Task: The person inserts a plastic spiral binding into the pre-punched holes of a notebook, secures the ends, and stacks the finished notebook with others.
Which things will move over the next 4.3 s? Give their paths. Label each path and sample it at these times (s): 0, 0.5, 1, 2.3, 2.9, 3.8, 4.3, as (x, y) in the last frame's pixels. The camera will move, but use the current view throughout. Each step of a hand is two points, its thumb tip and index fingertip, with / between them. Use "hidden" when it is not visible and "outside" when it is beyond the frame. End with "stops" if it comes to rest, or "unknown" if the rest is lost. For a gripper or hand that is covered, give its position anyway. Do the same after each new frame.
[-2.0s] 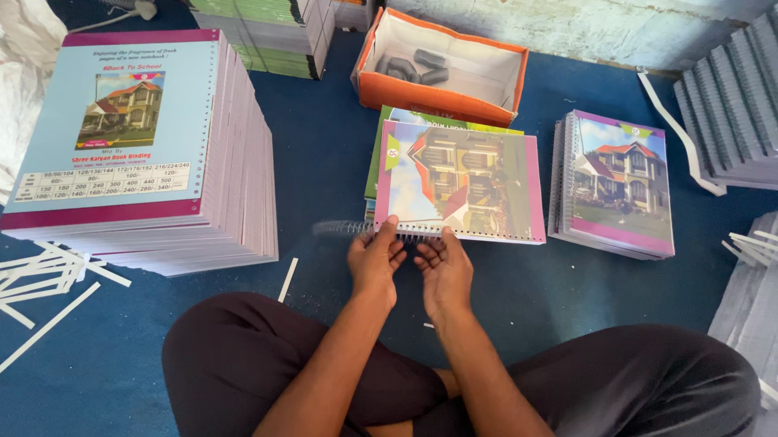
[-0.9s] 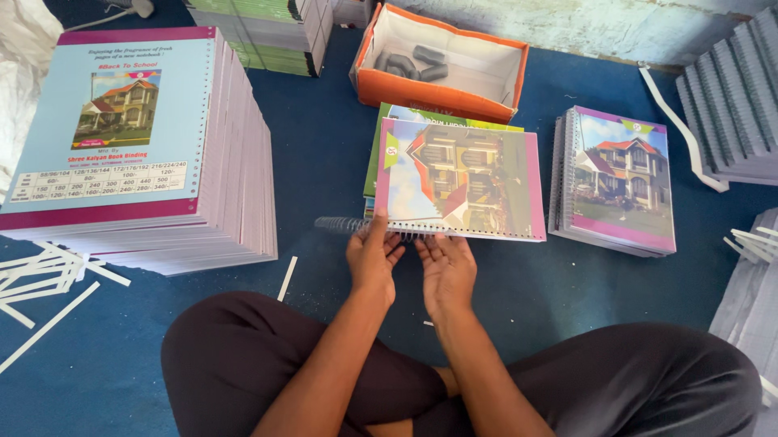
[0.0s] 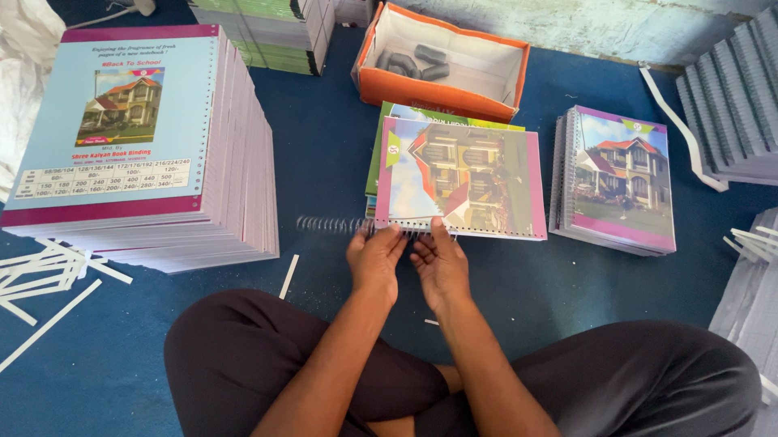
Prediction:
right hand: (438, 221)/(428, 229) (433, 226)/(432, 232) (457, 231)/(437, 230) (452, 225)/(440, 222) (444, 231)/(434, 226) (438, 236)/(434, 229) (446, 226)/(430, 230)

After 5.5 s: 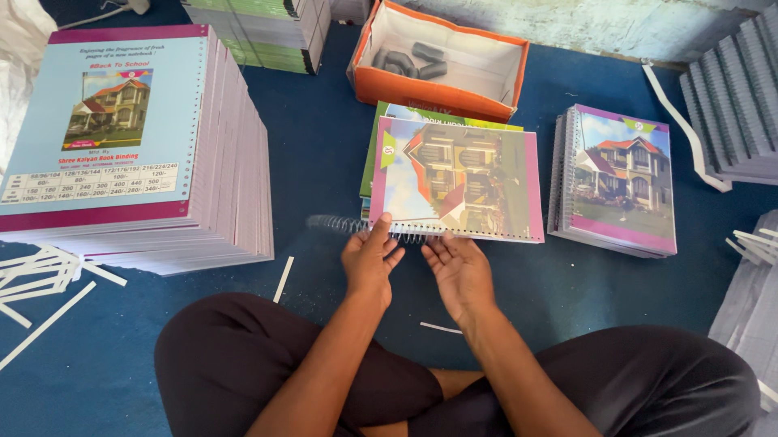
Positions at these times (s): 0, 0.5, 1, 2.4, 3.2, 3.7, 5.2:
right hand: (451, 232)/(446, 228) (444, 231)/(436, 227) (442, 229)/(433, 234) (461, 227)/(433, 225) (463, 220)/(439, 233) (450, 219)/(437, 235) (434, 234)/(436, 224)

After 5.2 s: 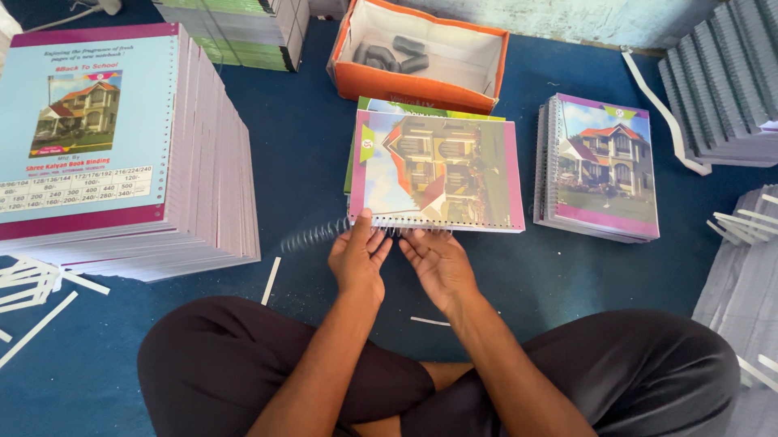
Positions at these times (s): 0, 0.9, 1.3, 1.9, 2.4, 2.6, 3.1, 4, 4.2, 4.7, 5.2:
left hand: (366, 214)/(367, 224) (368, 211)/(373, 222) (370, 211)/(376, 219) (378, 218)/(377, 226) (377, 219)/(376, 221) (373, 213)/(377, 225) (391, 220)/(388, 226) (366, 223)/(370, 221) (372, 218)/(372, 226) (400, 227)/(398, 222) (400, 221)/(397, 230)
right hand: (421, 231)/(423, 221) (451, 225)/(430, 232) (451, 225)/(433, 230) (457, 218)/(437, 221) (443, 223)/(432, 221) (433, 228)/(433, 221) (428, 230)/(429, 221) (438, 214)/(430, 227) (452, 217)/(430, 223) (446, 223)/(432, 230) (457, 238)/(452, 238)

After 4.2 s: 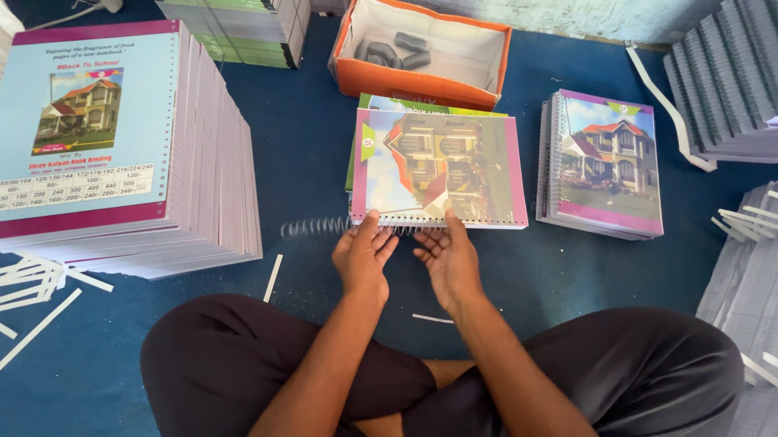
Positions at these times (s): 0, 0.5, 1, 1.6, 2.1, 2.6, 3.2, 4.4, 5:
left hand: (372, 215)/(373, 222) (401, 224)/(398, 219) (401, 217)/(398, 227) (381, 217)/(379, 216) (392, 222)/(385, 217) (360, 217)/(367, 213) (379, 214)/(375, 213) (378, 215)/(376, 215) (377, 209)/(379, 223)
right hand: (453, 213)/(431, 220) (447, 219)/(432, 227) (458, 234)/(453, 234) (465, 221)/(449, 226) (457, 214)/(439, 219) (446, 214)/(433, 222) (436, 213)/(429, 226) (435, 216)/(432, 228) (460, 230)/(458, 233)

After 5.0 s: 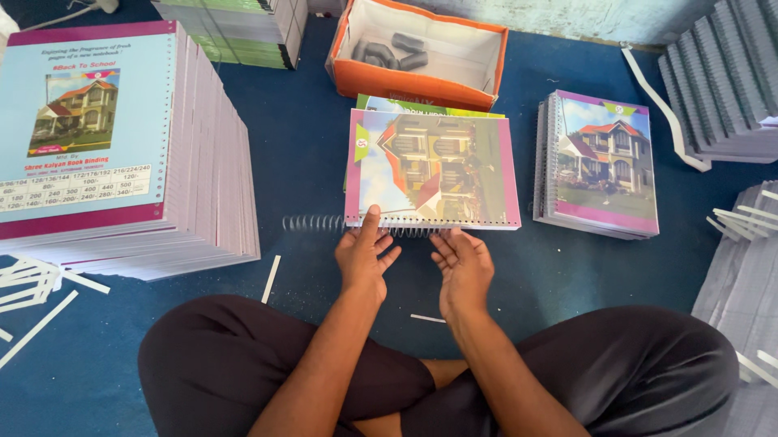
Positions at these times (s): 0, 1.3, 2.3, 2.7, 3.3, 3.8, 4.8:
left hand: (375, 210)/(377, 224) (373, 210)/(374, 225) (365, 218)/(369, 216) (379, 220)/(377, 219) (369, 215)/(378, 216) (369, 208)/(374, 223) (372, 225)/(370, 216)
right hand: (459, 231)/(456, 233) (443, 226)/(442, 220) (442, 218)/(433, 224) (433, 218)/(432, 226) (438, 216)/(436, 226) (471, 220)/(446, 225) (467, 216)/(449, 226)

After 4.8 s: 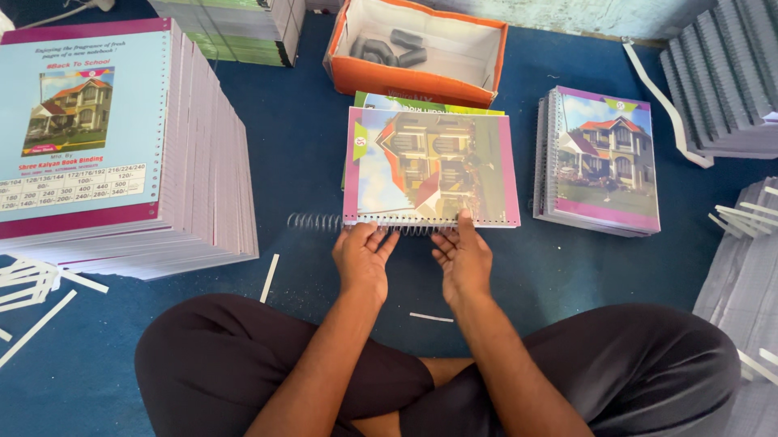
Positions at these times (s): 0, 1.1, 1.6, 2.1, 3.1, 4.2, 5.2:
right hand: (466, 213)/(448, 223) (471, 211)/(446, 219) (445, 210)/(438, 221) (437, 220)/(436, 226) (435, 224)/(436, 222) (472, 225)/(470, 228) (471, 215)/(456, 222)

